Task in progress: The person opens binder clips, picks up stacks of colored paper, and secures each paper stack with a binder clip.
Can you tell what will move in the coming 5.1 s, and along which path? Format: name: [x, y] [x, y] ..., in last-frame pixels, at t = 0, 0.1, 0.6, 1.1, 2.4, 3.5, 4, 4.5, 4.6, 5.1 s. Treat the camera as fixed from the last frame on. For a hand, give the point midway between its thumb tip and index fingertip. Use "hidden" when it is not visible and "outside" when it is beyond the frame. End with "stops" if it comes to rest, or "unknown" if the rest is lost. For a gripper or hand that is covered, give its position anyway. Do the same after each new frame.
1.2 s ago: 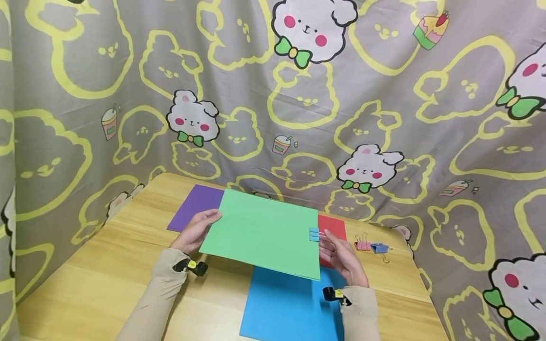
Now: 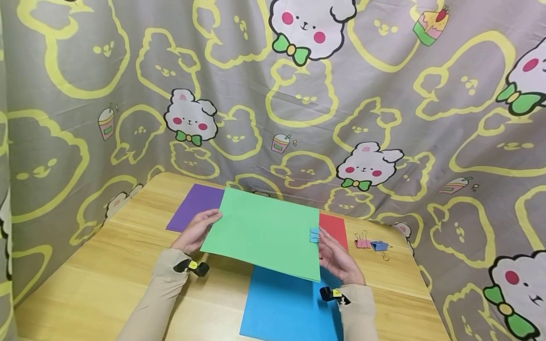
green paper stack: [265, 233] [266, 233] [267, 235] [273, 235] [269, 238] [207, 253] [187, 271] [178, 286] [180, 285] [186, 283]
light blue binder clip: [315, 235] [316, 235] [317, 235] [322, 234] [319, 234] [264, 246] [246, 261] [243, 275] stops
left hand: [219, 213] [220, 213] [220, 213] [224, 216] [222, 217] [155, 231] [138, 247] unknown
right hand: [321, 232] [321, 233] [315, 236] [320, 235] [319, 237] [268, 246] [249, 261] [247, 274] stops

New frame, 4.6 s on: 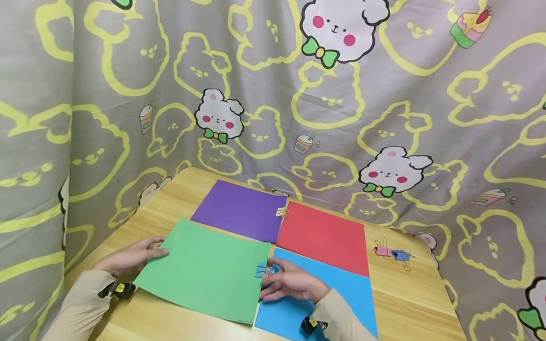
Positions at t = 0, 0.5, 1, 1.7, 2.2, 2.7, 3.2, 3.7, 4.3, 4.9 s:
green paper stack: [207, 270] [213, 269] [218, 267] [228, 266] stops
left hand: [164, 245] [164, 245] [163, 241] [169, 230] [233, 211] [291, 223] [300, 235] [297, 236] [297, 235] [294, 231]
right hand: [265, 270] [269, 271] [271, 270] [295, 255] [373, 224] [406, 234] [407, 247] [414, 253] [407, 244] [382, 251]

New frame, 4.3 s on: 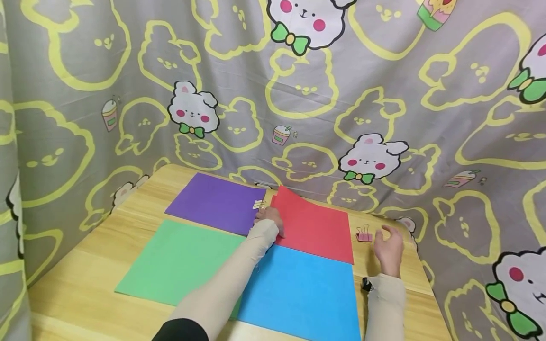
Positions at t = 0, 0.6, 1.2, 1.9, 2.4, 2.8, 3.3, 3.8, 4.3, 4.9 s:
red paper stack: [311, 226] [314, 230] [313, 230] [312, 230] [313, 230] [313, 230] [315, 229] [311, 219] [303, 214] [299, 218]
pink binder clip: [364, 237] [358, 247] [359, 248] [361, 243] [351, 248] [355, 244] [360, 240] [364, 233] stops
left hand: [278, 228] [276, 224] [277, 227] [276, 222] [278, 215] [281, 219] [284, 216] [279, 208] [269, 205] [260, 208]
right hand: [385, 231] [361, 239] [364, 241] [368, 239] [363, 237] [366, 238] [371, 235] [376, 231] stops

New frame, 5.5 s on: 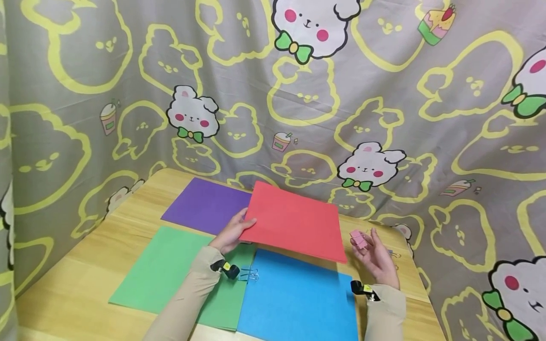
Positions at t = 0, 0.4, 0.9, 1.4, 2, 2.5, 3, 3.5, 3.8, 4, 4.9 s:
pink binder clip: [358, 240] [355, 239] [352, 237] [350, 236] [348, 234] [347, 233] [342, 231] stops
right hand: [367, 233] [364, 233] [360, 231] [360, 232] [359, 231] [357, 231] [351, 229] stops

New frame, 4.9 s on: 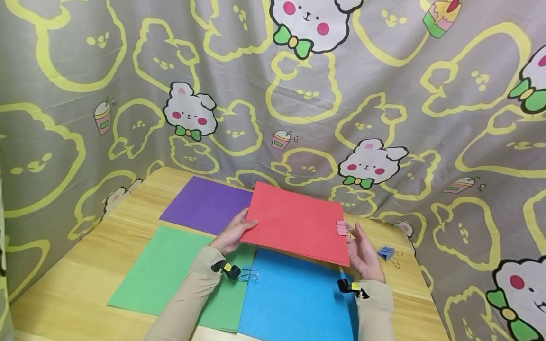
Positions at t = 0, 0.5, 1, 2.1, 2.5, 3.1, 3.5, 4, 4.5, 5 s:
red paper stack: [296, 224] [296, 225] [303, 231] [298, 236] [295, 235] [306, 237] stops
pink binder clip: [342, 228] [343, 228] [356, 232] [345, 231] [341, 232] [344, 235] stops
blue paper stack: [298, 298] [298, 298] [298, 298] [298, 298] [298, 298] [298, 298] [298, 298] [298, 298] [300, 302] [308, 310]
left hand: [256, 213] [258, 214] [261, 221] [265, 238] [264, 244] [266, 233] [265, 238] [273, 282] [270, 276] [276, 279]
right hand: [352, 224] [344, 228] [354, 232] [342, 230] [346, 231] [357, 235] [381, 236] [399, 244] [404, 258] [404, 260]

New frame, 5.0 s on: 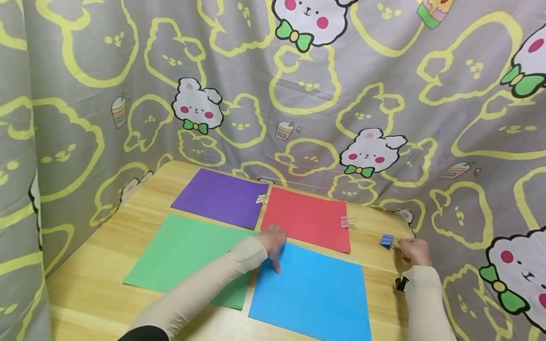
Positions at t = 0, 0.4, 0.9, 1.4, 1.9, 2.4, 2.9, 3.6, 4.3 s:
blue paper stack: [311, 289] [320, 294] [317, 286] [316, 284] [318, 283] [304, 256] [289, 233] [281, 227] [280, 225]
dark blue binder clip: [387, 242] [387, 243] [387, 247] [388, 246] [389, 245] [385, 241] [371, 223] [352, 219] [351, 221]
left hand: [281, 261] [289, 259] [291, 246] [290, 253] [291, 240] [274, 223] [252, 208] [244, 203] [242, 202]
right hand: [403, 245] [402, 246] [403, 247] [402, 245] [403, 247] [401, 239] [385, 225] [367, 220] [363, 219]

